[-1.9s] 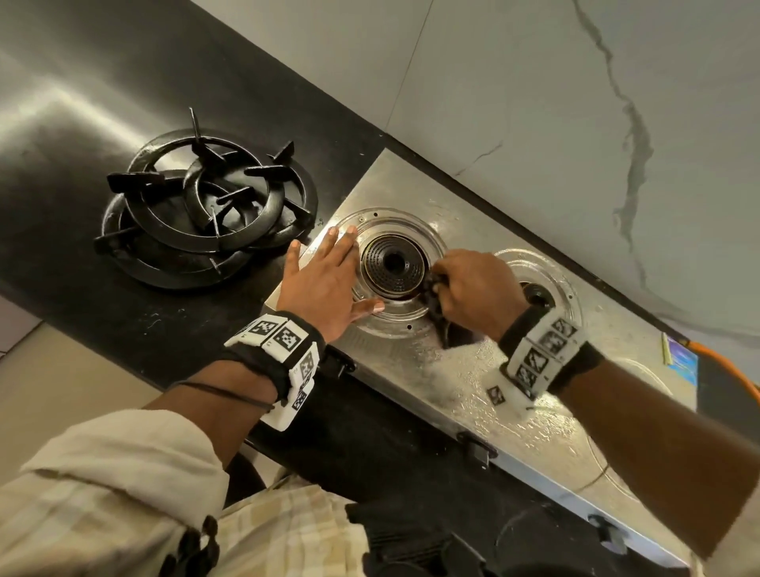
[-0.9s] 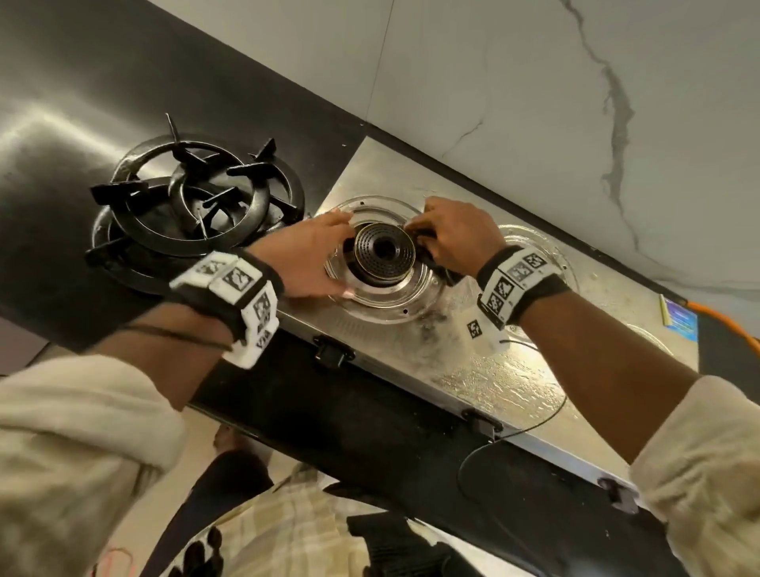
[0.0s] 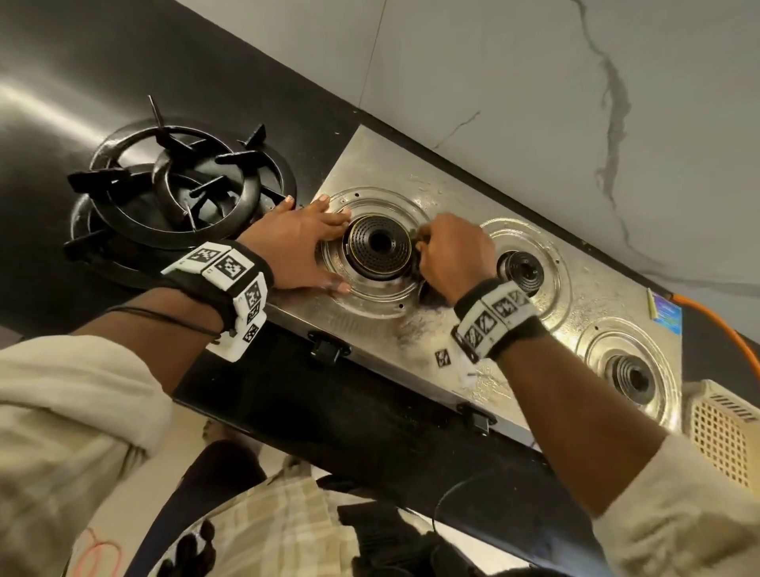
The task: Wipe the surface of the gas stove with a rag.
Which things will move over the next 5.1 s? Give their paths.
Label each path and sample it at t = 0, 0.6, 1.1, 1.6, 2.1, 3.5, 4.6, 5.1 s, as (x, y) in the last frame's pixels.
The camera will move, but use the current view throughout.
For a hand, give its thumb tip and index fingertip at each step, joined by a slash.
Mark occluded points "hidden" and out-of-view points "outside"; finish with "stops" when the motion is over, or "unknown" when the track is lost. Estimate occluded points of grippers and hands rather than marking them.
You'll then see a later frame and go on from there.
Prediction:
dark cleaning rag: (425, 276) (349, 321) (413, 254) (386, 322) (317, 276) (289, 300) (437, 295) (398, 182)
left hand: (350, 286)/(350, 219) (353, 284)/(355, 220) (354, 289)/(350, 228) (346, 290)/(346, 241) (311, 267)/(345, 238) (314, 243)/(339, 235) (344, 305)/(340, 243) (347, 304)/(343, 246)
right hand: (415, 241)/(416, 245) (359, 289)/(364, 291) (405, 216)/(405, 221) (387, 295)/(387, 295) (323, 257)/(325, 262) (299, 298)/(294, 290) (446, 286)/(442, 278) (404, 183)/(410, 179)

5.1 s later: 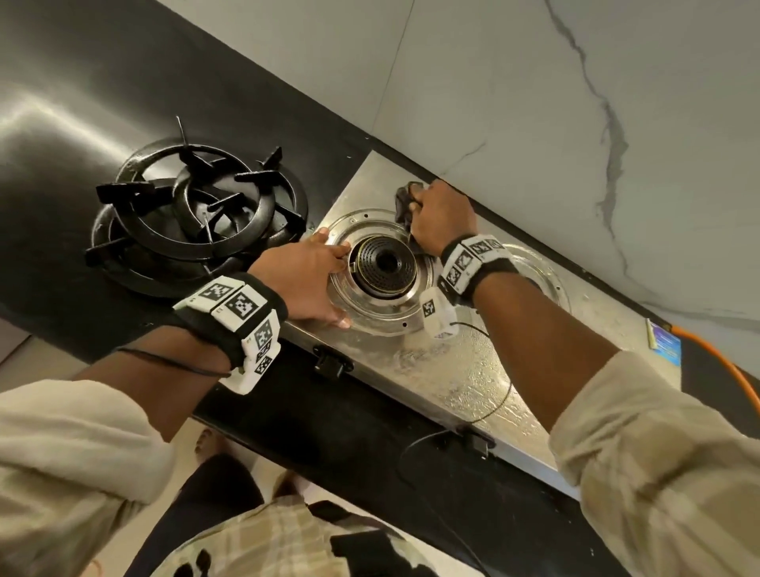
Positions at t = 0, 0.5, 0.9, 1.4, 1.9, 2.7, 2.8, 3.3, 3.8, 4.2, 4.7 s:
dark cleaning rag: (406, 206) (478, 236) (374, 180) (376, 161) (379, 176) (387, 187) (358, 201) (454, 235) (435, 301) (438, 242) (433, 313)
left hand: (353, 320)/(351, 264) (351, 319)/(358, 264) (351, 318)/(355, 262) (354, 315)/(356, 252) (352, 317)/(354, 255) (353, 319)/(359, 258) (352, 320)/(362, 261) (356, 321)/(359, 265) (355, 308)/(353, 254) (361, 305)/(352, 263) (363, 305)/(348, 261)
right hand: (412, 207)/(418, 204) (494, 242)/(491, 239) (383, 187)/(379, 180) (387, 157)/(376, 142) (389, 169)/(368, 152) (401, 190)/(390, 172) (372, 196)/(357, 182) (470, 235)/(460, 219) (450, 305)/(446, 289) (437, 246)/(443, 245) (435, 314)/(440, 303)

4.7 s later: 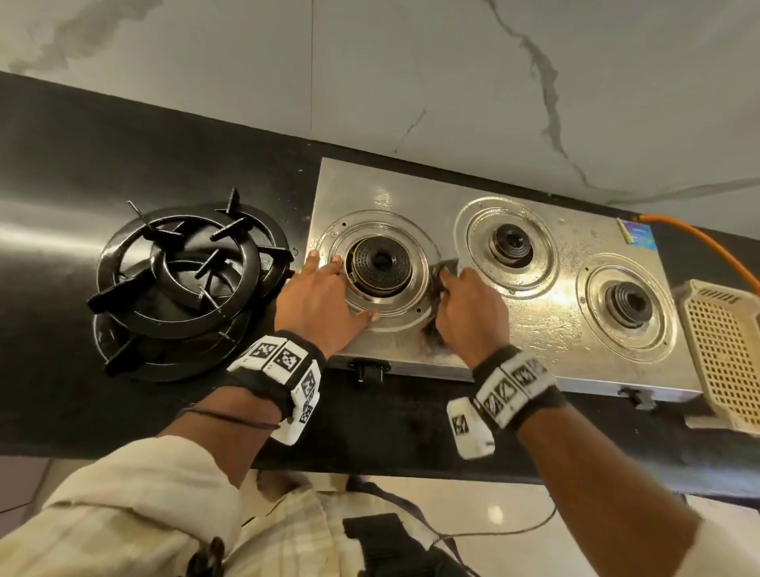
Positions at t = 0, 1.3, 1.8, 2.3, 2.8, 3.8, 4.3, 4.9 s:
dark cleaning rag: (439, 292) (422, 292) (315, 306) (302, 248) (292, 342) (467, 334) (424, 328) (440, 326)
left hand: (377, 310)/(345, 274) (380, 327)/(350, 279) (309, 329)/(312, 286) (310, 350)/(304, 320) (304, 361)/(305, 312) (401, 357)/(399, 306) (427, 360)/(419, 325) (441, 365)/(425, 313)
right hand: (442, 291)/(442, 279) (419, 286)/(422, 272) (317, 311)/(313, 301) (310, 248)/(311, 249) (310, 364)/(303, 339) (481, 345)/(486, 327) (431, 340)/(436, 310) (445, 348)/(457, 312)

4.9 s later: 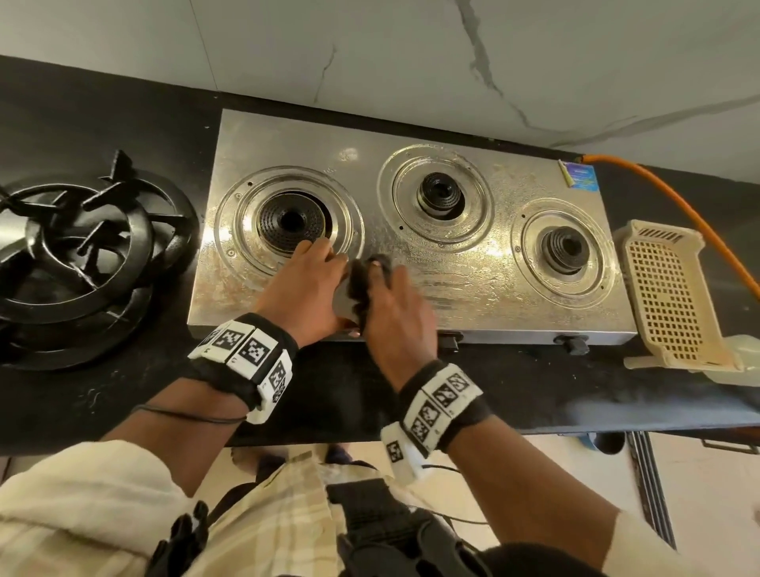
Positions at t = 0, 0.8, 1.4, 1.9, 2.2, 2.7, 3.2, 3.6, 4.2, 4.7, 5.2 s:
dark cleaning rag: (361, 287) (370, 253) (383, 145) (451, 149) (341, 150) (370, 255) (446, 274) (367, 282) (367, 292) (487, 288) (456, 277)
left hand: (359, 328)/(342, 275) (388, 307)/(365, 260) (399, 316)/(362, 274) (401, 316)/(359, 275) (401, 316)/(359, 275) (400, 319)/(369, 266) (395, 334)/(358, 278) (374, 317)/(360, 285) (369, 318)/(357, 286) (404, 342)/(378, 273) (432, 319)/(405, 235)
right hand: (368, 309)/(378, 270) (377, 257)/(376, 237) (387, 135)/(392, 134) (456, 158)/(450, 150) (360, 150)/(346, 146) (376, 250)/(373, 246) (456, 277)/(461, 256) (376, 298)/(378, 270) (376, 309)/(378, 276) (491, 297)/(500, 276) (463, 288)/(470, 266)

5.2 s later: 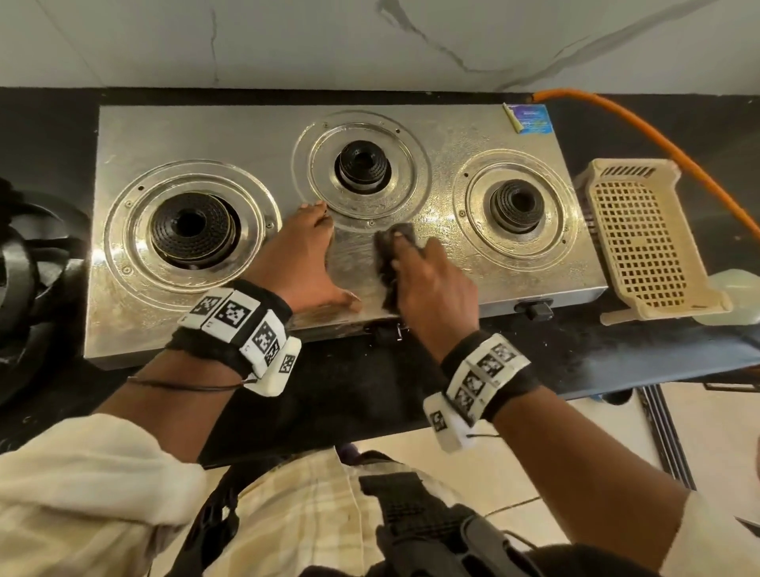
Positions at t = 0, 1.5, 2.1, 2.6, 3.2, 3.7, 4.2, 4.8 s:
dark cleaning rag: (389, 257) (412, 184) (357, 123) (387, 144) (361, 235) (328, 198) (406, 171) (329, 138)
left hand: (364, 309)/(327, 218) (367, 209)/(327, 165) (364, 204)/(328, 166) (368, 207)/(331, 162) (358, 212)/(331, 163) (337, 207)/(335, 167) (352, 207)/(335, 166) (354, 200)/(308, 130)
right hand: (397, 268)/(405, 241) (419, 173)/(429, 163) (366, 123)/(364, 116) (388, 144)/(385, 134) (367, 196)/(377, 201) (330, 178)/(331, 193) (409, 155)/(416, 152) (340, 134)/(322, 130)

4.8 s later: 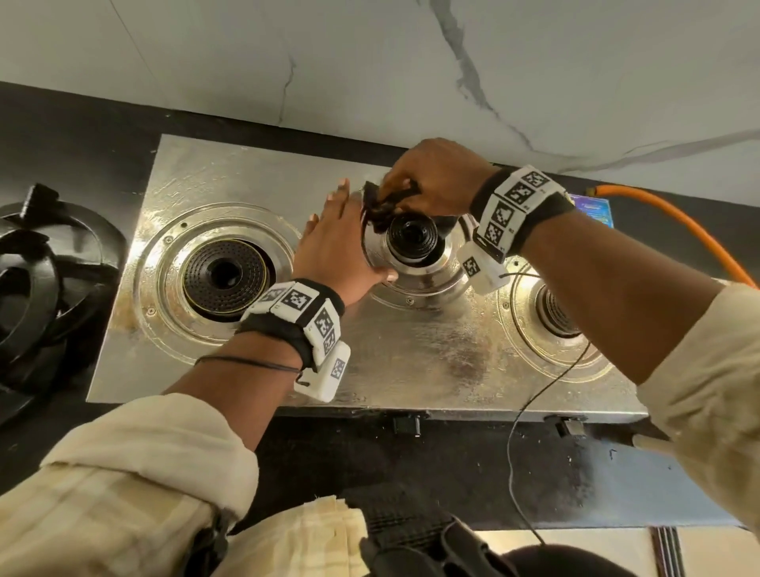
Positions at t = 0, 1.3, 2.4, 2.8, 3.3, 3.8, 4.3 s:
dark cleaning rag: (382, 205) (374, 208) (403, 197) (457, 229) (390, 190) (443, 181) (398, 170)
left hand: (396, 273)/(363, 194) (389, 269)/(329, 199) stops
right hand: (395, 204)/(376, 195) (371, 207)/(373, 200) (396, 190)/(400, 186) (455, 229)/(460, 214) (393, 186)/(384, 170) (448, 178)/(438, 166) (403, 169)/(397, 155)

